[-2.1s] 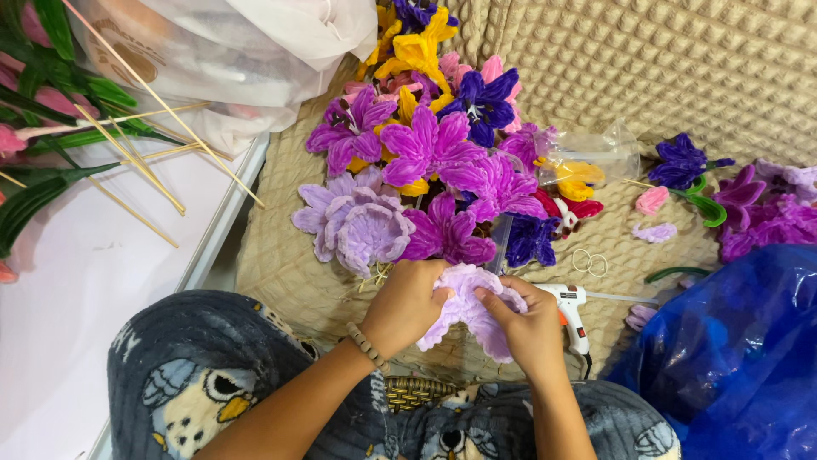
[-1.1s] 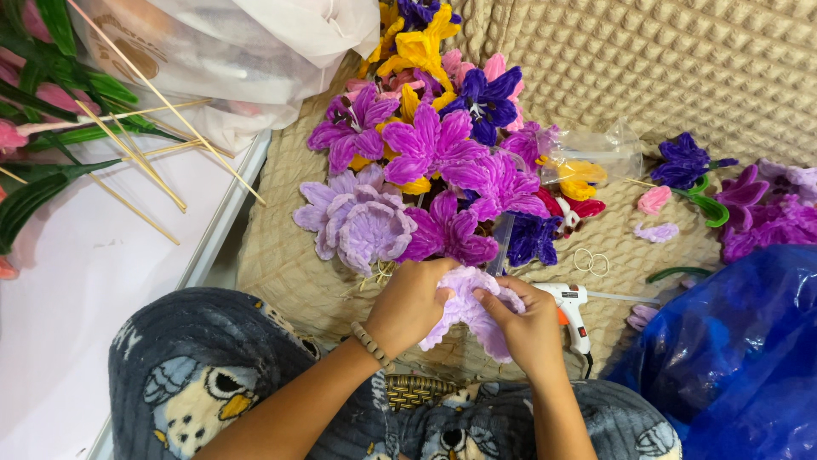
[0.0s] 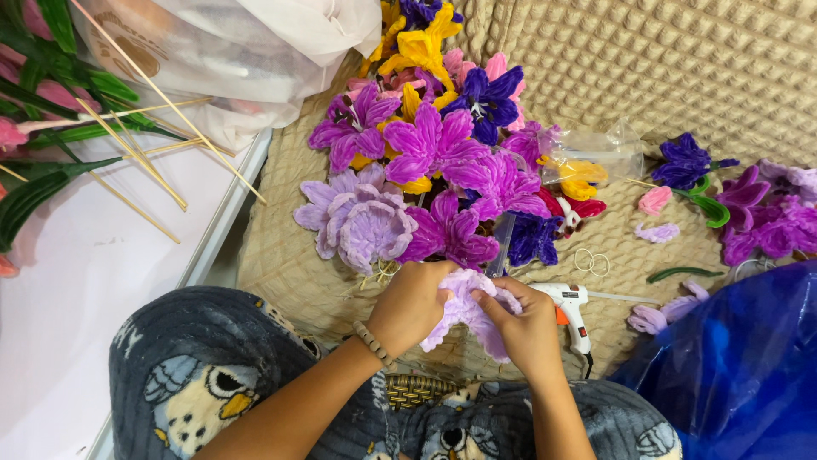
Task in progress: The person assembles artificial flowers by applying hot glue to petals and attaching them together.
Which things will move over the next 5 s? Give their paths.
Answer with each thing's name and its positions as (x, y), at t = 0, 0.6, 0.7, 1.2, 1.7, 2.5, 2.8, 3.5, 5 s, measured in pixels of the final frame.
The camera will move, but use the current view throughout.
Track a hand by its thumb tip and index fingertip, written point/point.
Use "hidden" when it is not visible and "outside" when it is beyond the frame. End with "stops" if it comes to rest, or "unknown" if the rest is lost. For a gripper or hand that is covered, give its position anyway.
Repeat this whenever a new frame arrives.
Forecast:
left hand: (448, 294)/(459, 265) (448, 293)/(461, 265) (447, 293)/(460, 265) (447, 291)/(459, 271) (444, 294)/(465, 271) (442, 293)/(466, 276) (442, 292)/(465, 274) (443, 295)/(464, 276) (448, 310)/(460, 285)

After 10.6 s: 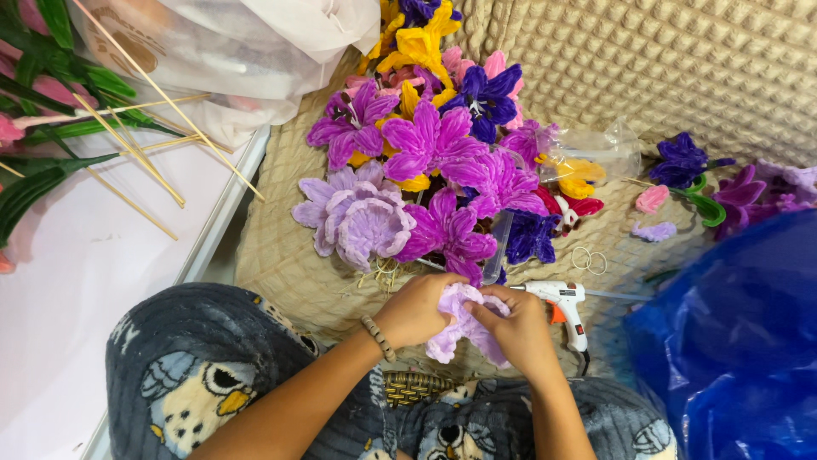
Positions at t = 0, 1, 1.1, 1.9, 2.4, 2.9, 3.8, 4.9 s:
partly assembled lavender pipe-cleaner flower: (465, 322) (465, 322) (467, 321) (464, 324) (465, 324) (467, 321) (504, 261) (491, 274)
left hand: (449, 318)/(467, 278) (453, 322)/(472, 289) (456, 326)/(470, 280) (454, 317)/(464, 286) (459, 318)/(461, 285) (455, 313)/(462, 280) (459, 268)/(468, 220) (485, 285)/(488, 265)
right hand: (465, 305)/(469, 303) (466, 305)/(469, 307) (469, 303)/(470, 304) (465, 305)/(468, 306) (464, 305)/(469, 306) (469, 303)/(474, 303) (504, 273)/(508, 273) (491, 294)/(492, 277)

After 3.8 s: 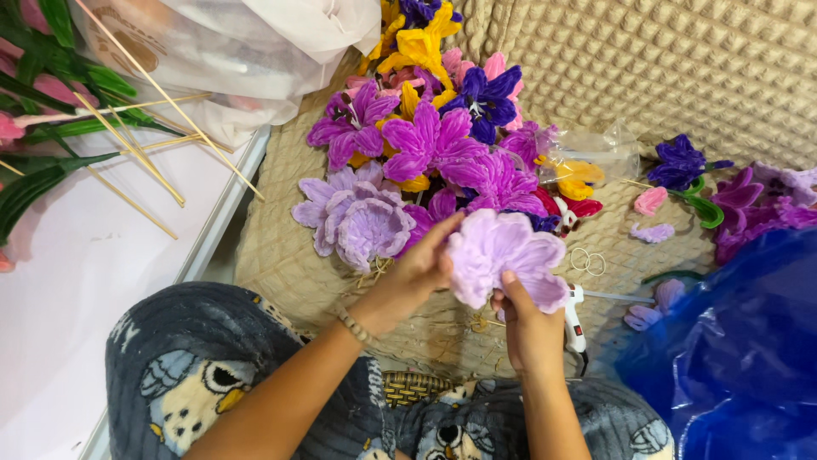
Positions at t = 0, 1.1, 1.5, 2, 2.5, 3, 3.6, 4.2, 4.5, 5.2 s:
partly assembled lavender pipe-cleaner flower: (503, 261) (490, 273) (465, 248) (486, 327) (482, 270) (481, 268) (488, 274) (463, 252) (447, 231) (459, 240)
short wooden stick: (493, 323) (493, 323) (493, 323) (493, 323) (493, 323) (493, 323) (493, 323) (493, 323) (493, 323) (527, 297)
left hand: (459, 266)/(468, 220) (484, 285)/(487, 264) (463, 254)/(460, 238) (477, 323)/(489, 311) (471, 274)/(466, 269) (480, 279)/(469, 244) (476, 290)/(452, 297) (459, 258)/(451, 242) (464, 246)/(432, 228) (464, 254)/(439, 224)
right hand: (503, 273)/(508, 272) (490, 293)/(491, 276) (580, 298)/(567, 287) (483, 303)/(490, 296) (645, 290)/(616, 312) (539, 284)/(538, 279) (567, 300)/(554, 314) (613, 279)/(604, 270) (518, 317)/(512, 311) (508, 311)/(510, 305)

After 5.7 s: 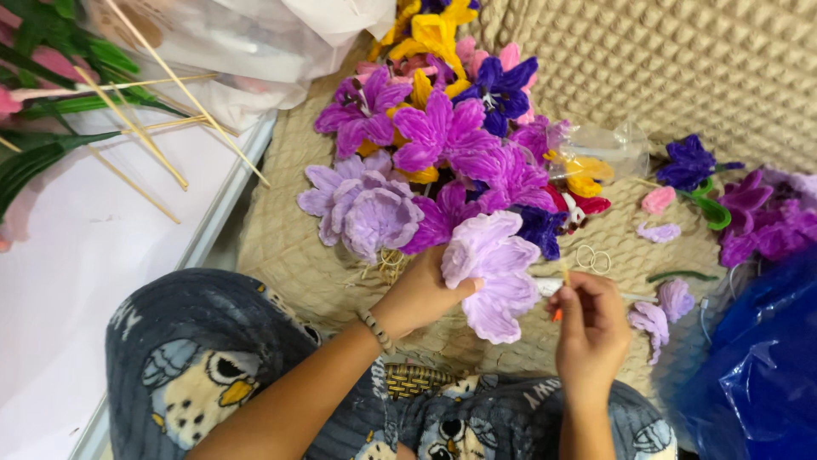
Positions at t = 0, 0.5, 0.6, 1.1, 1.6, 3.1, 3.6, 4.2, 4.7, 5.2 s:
short wooden stick: (566, 275) (503, 285) (503, 284) (504, 283) (507, 284) (514, 283) (516, 284) (513, 289) (523, 283) (522, 282)
left hand: (478, 283)/(471, 277) (478, 291)/(473, 279) (479, 292)/(474, 280) (479, 292)/(475, 283) (480, 294)/(477, 287) (478, 291)/(465, 294) stops
right hand: (568, 288)/(565, 283) (517, 297)/(512, 294) (517, 296)/(512, 295) (515, 295)/(510, 294) (521, 296)/(513, 291) (532, 294)/(522, 286) (519, 293)/(522, 291) (503, 302)/(516, 295) (528, 293)/(527, 293) (531, 293)/(531, 291)

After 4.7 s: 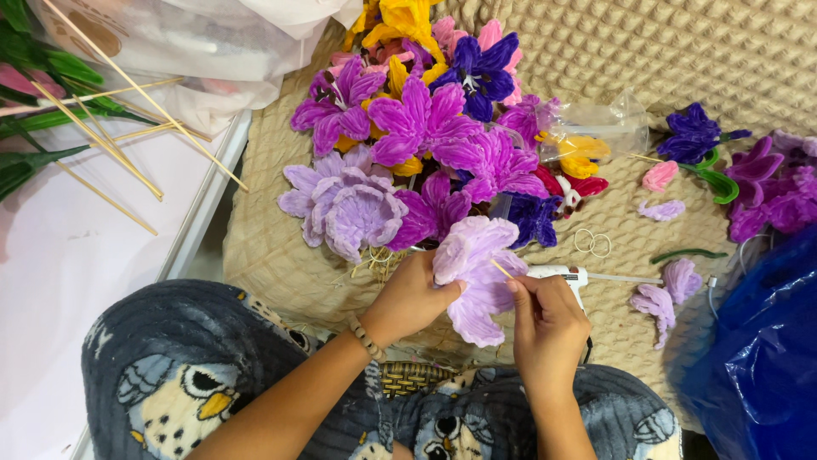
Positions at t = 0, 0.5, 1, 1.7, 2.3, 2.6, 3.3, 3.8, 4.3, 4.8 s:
short wooden stick: (506, 273) (506, 272) (509, 276) (501, 273) (505, 313) (777, 362) (494, 289) (495, 285) (509, 289) hidden
right hand: (514, 283)/(514, 282) (518, 283)/(519, 281) (512, 284)/(516, 287) (512, 283)/(499, 303) (512, 317)/(514, 345) (737, 364)/(737, 351) (501, 297)/(505, 292) (510, 290)/(509, 289) (521, 298)/(514, 291) (512, 298)/(500, 293)

